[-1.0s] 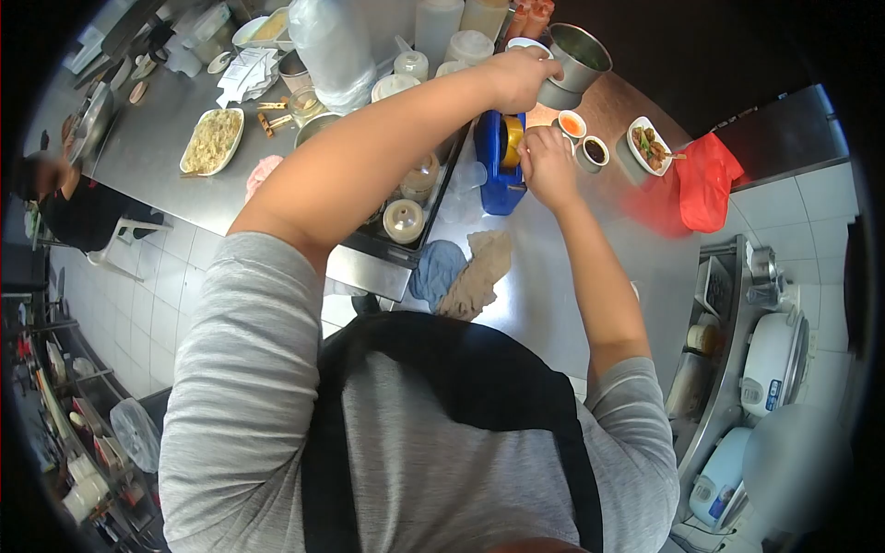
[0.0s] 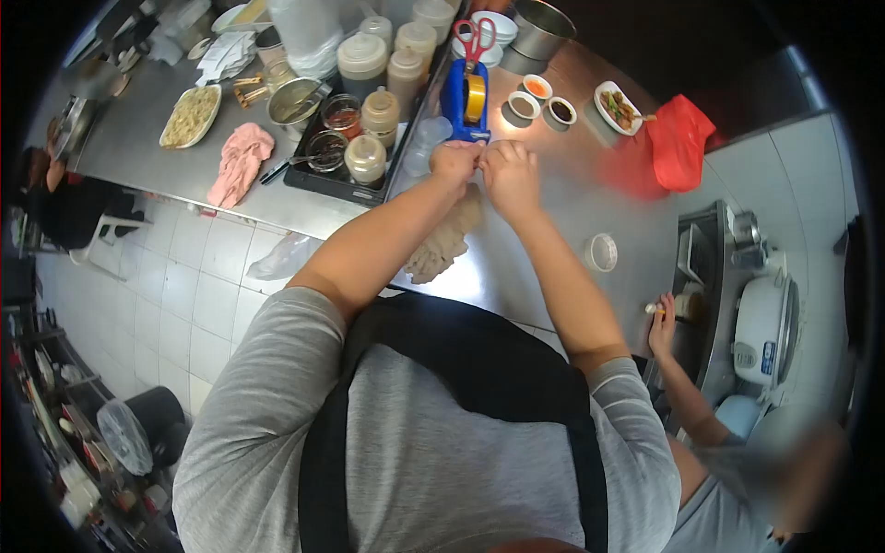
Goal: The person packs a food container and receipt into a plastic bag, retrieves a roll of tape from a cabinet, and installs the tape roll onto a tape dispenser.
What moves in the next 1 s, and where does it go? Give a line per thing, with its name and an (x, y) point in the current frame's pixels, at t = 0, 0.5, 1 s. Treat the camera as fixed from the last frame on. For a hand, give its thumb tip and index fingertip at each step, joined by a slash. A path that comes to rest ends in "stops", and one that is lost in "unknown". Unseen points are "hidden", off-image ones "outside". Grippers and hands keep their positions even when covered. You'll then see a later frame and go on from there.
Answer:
small round white lidded container: (600, 252) (599, 246) (444, 248)
strip of clear tape: (481, 147) (475, 168) (399, 255)
left hand: (483, 140)/(480, 150) (478, 171)/(468, 174) (392, 262)/(383, 254)
right hand: (483, 166)/(486, 158) (576, 241)/(607, 227) (437, 278)/(463, 207)

